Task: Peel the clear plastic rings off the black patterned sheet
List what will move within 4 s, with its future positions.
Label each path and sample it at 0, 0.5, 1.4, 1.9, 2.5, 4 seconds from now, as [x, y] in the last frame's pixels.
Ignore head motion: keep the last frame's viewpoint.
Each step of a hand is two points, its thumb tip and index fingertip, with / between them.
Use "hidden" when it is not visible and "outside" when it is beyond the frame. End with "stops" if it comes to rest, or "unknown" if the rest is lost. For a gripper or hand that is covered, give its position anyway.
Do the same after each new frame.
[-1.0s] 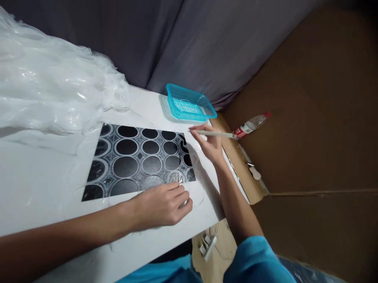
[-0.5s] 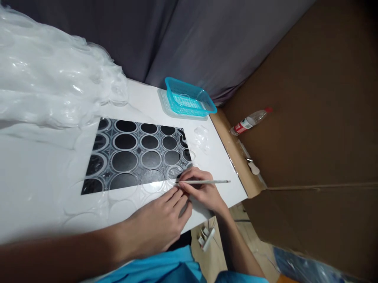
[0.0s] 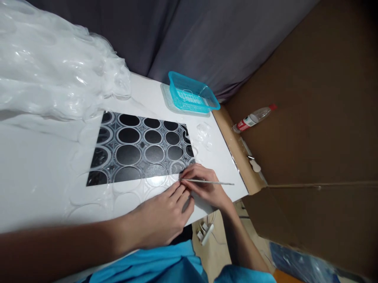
thin white stick tool: [209, 182] [199, 202] [202, 198] [205, 180] [205, 182] [199, 199]
left hand: [185, 219]/[194, 197] [186, 220]/[192, 198] [184, 221]/[193, 196] [189, 219]/[196, 198] [184, 208]/[182, 191] [185, 202]/[182, 189]
right hand: [184, 181]/[184, 183] [184, 184]/[178, 186] [187, 183]/[182, 183] [181, 179]/[182, 180] [180, 179]/[181, 179] [180, 185]/[176, 183]

